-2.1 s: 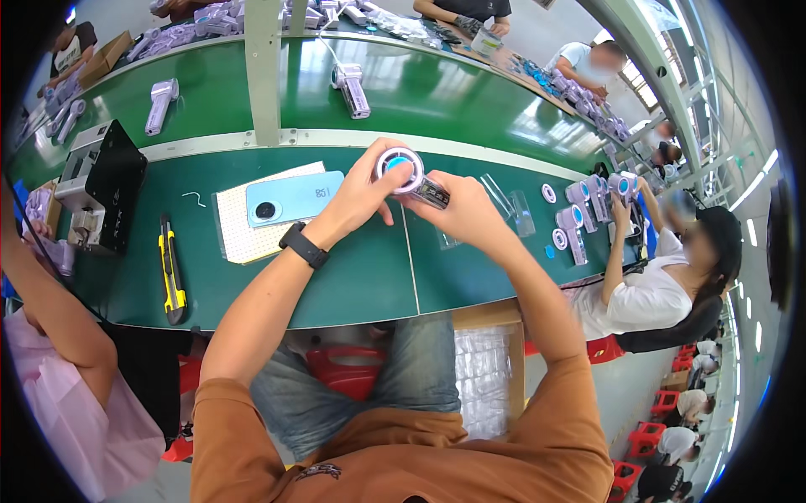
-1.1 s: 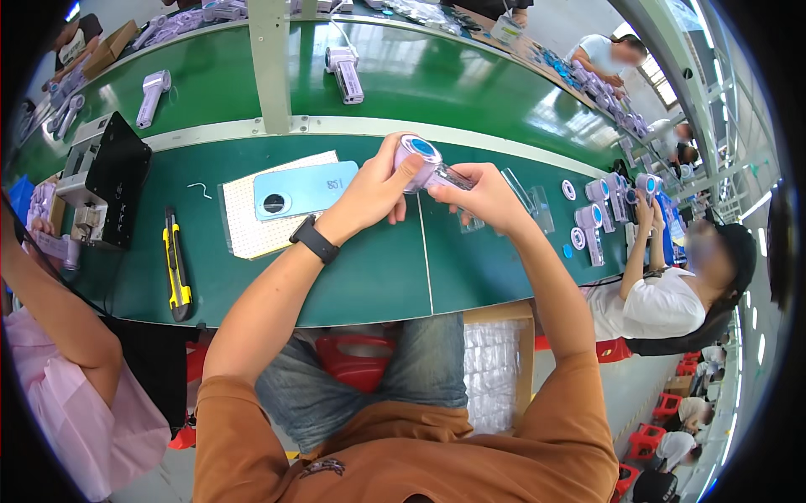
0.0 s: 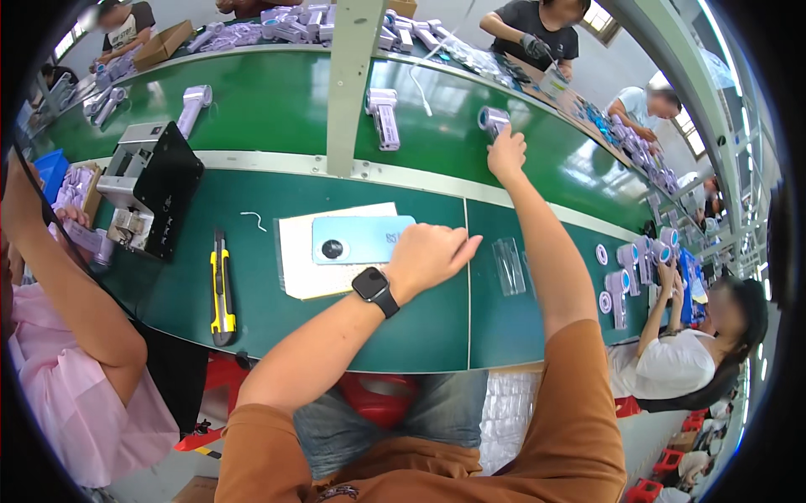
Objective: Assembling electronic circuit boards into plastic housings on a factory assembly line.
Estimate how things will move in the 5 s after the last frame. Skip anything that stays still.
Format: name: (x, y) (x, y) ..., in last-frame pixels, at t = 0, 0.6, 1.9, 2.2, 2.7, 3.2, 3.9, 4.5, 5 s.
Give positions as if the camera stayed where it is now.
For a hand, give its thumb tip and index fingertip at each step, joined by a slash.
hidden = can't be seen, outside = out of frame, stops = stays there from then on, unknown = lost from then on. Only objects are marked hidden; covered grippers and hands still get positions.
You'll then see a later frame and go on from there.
lilac handheld fan: (496, 123) (511, 172) stops
left hand: (478, 242)/(454, 251) (477, 250)/(454, 255) (460, 261)/(436, 269) stops
right hand: (492, 150)/(512, 128) (595, 369)/(578, 362) (485, 387)/(486, 375) (467, 422)/(467, 410) (457, 389)/(461, 372) (454, 393)/(463, 372) (458, 392)/(467, 372) (468, 387)/(471, 384) (480, 385)/(483, 387)

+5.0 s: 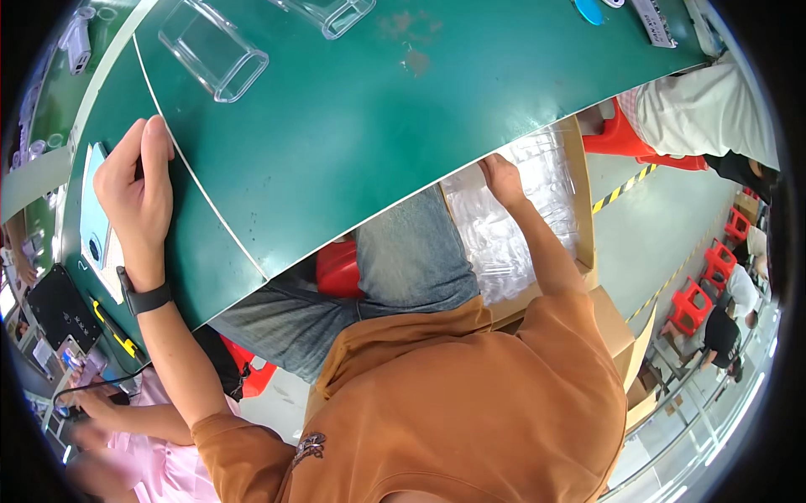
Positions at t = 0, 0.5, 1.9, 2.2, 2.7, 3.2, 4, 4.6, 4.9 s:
thin clear plastic sheet: (504, 214) (495, 198) (493, 196) (490, 194) (491, 193) (484, 195) (493, 193) (484, 170) (484, 180)
left hand: (153, 120)/(154, 155) (165, 107)/(162, 133) (170, 101)/(171, 127) (170, 104)/(170, 124) (170, 103)/(170, 127) (165, 104)/(169, 132) (164, 102)/(168, 135) (161, 106)/(165, 139) (158, 110)/(164, 142)
right hand: (479, 162)/(485, 162) (513, 151)/(519, 157) (516, 161)/(519, 180) (514, 161)/(518, 179) (515, 162)/(513, 174) (505, 161)/(507, 175) (508, 175)/(517, 168) (467, 170)/(469, 171) (486, 174)/(481, 181)

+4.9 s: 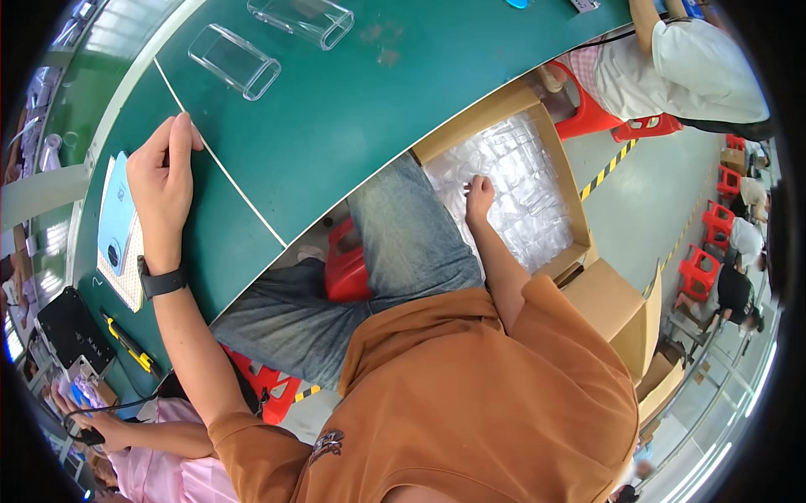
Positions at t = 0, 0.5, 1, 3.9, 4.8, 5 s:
thin clear plastic sheet: (472, 179) (489, 188) (457, 185) (480, 196) (452, 175) (442, 174)
right hand: (475, 176)/(470, 182) (509, 185)/(509, 193) (447, 168)/(440, 161) (492, 188)/(498, 194) (453, 159)/(449, 162) (442, 154)/(441, 153)

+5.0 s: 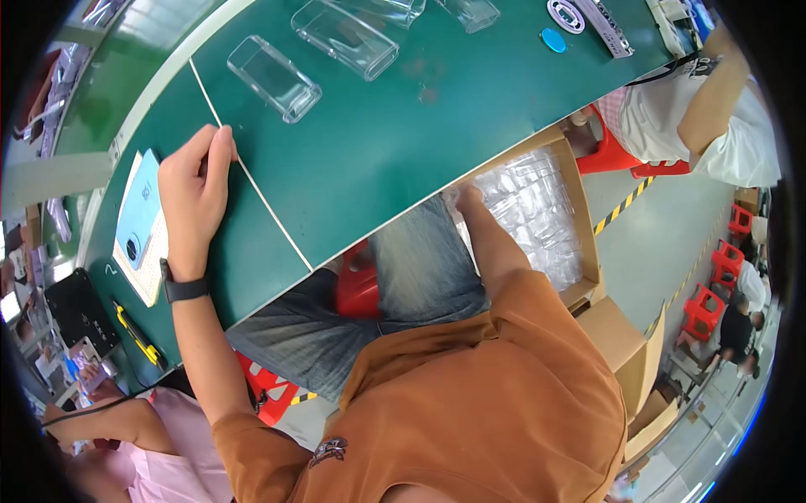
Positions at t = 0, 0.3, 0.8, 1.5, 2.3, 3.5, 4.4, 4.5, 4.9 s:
thin clear plastic sheet: (458, 199) (453, 204) (490, 213) (525, 217) (561, 367) hidden hidden hidden hidden
clear plastic handle cover: (275, 78) (275, 78) (275, 78) (275, 78) (275, 78) (275, 78) (271, 26) (277, 15) (222, 93)
left hand: (225, 128)/(222, 157) (218, 134)/(216, 162) (229, 126)/(222, 152) (235, 126)/(224, 145) (212, 113)/(210, 128) (209, 121)/(200, 146) (99, 133)/(120, 93) (108, 131)/(129, 90) (147, 133)/(160, 88)
right hand: (459, 179)/(459, 178) (459, 182)/(457, 186) (497, 201)/(502, 203) (552, 194)/(542, 197) (567, 373)/(564, 371) outside (299, 65)/(267, 9) (307, 50)/outside (237, 127)/(205, 81)

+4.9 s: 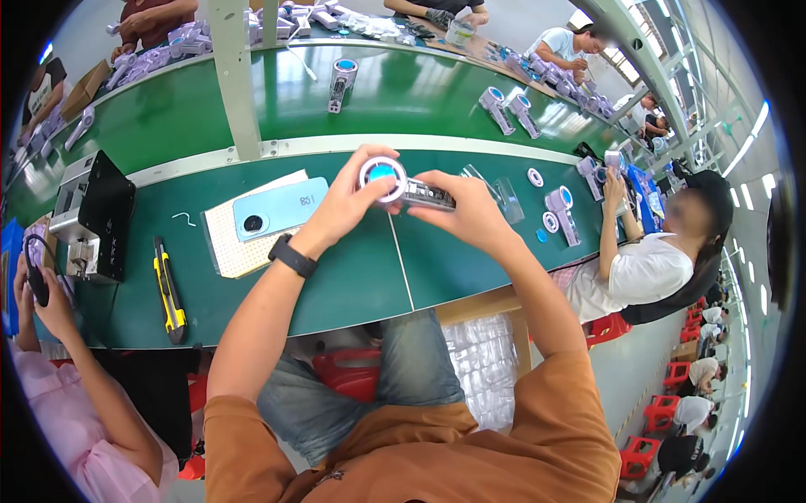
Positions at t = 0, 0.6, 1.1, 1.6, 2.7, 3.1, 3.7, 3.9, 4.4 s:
lilac handheld fan: (403, 186) (387, 99) (346, 86) stops
lilac handheld fan: (340, 83) (340, 83) (309, 75) (331, 134) (396, 177) (386, 172) (395, 87) (382, 96) (382, 96)
lilac handheld fan: (496, 109) (496, 109) (496, 109) (496, 109) (496, 109) (496, 109) (496, 109) (441, 90) (482, 217)
clear plastic handle cover: (431, 195) (398, 114) hidden hidden hidden hidden hidden hidden hidden
clear plastic handle cover: (463, 205) (463, 205) (463, 205) (463, 205) (426, 188) (411, 185) hidden hidden hidden
left hand: (388, 178)/(397, 161) (367, 161)/(356, 147) (381, 180)/(369, 193) (333, 131)/(330, 119) (370, 152)/(374, 140) (372, 154)/(372, 151) (398, 209)/(387, 195) (402, 209)/(390, 201) (375, 169)/(387, 161)
right hand: (418, 214)/(417, 181) (396, 130)/(404, 124) (310, 99)/(342, 93) (405, 145)/(401, 129) (422, 201)/(416, 164) (403, 196)/(406, 169) (398, 106)/(421, 92) (450, 111)/(468, 109) (482, 235)/(493, 203)

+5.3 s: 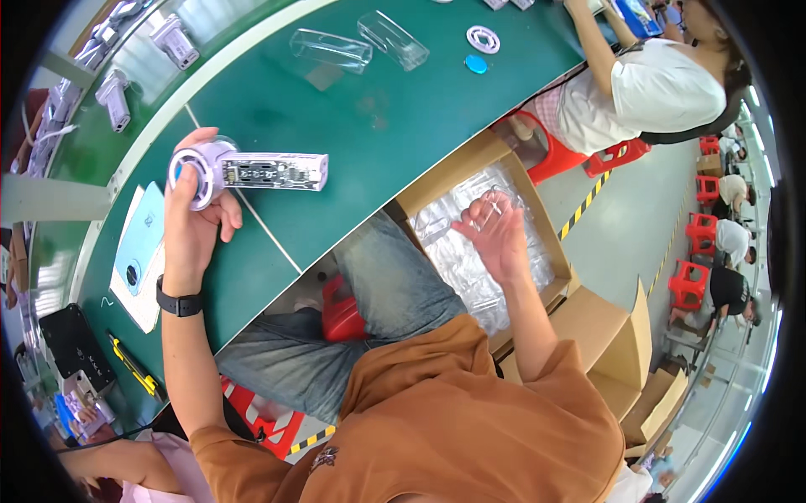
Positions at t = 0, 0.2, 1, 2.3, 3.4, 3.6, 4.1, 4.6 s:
lilac handheld fan: (246, 170) (180, 209) hidden (54, 327) (59, 329) (64, 329) (66, 326) (62, 134)
clear plastic handle cover: (485, 216) (467, 199) (347, 99) (262, 147) (230, 162) (239, 164) (235, 165) hidden
left hand: (183, 161)/(214, 132) (167, 164)/(205, 129) (165, 160)/(174, 114) (159, 150)/(196, 131) (159, 150)/(181, 135) (158, 151)/(184, 138) (159, 147)/(187, 133) (207, 159)/(176, 133)
right hand: (515, 205)/(484, 199) (513, 161)/(442, 165) (333, 87)/(320, 92) (224, 141)/(239, 160) (205, 173)/(228, 170) (207, 168)/(231, 170) (206, 166)/(232, 172) (190, 62)/(196, 32)

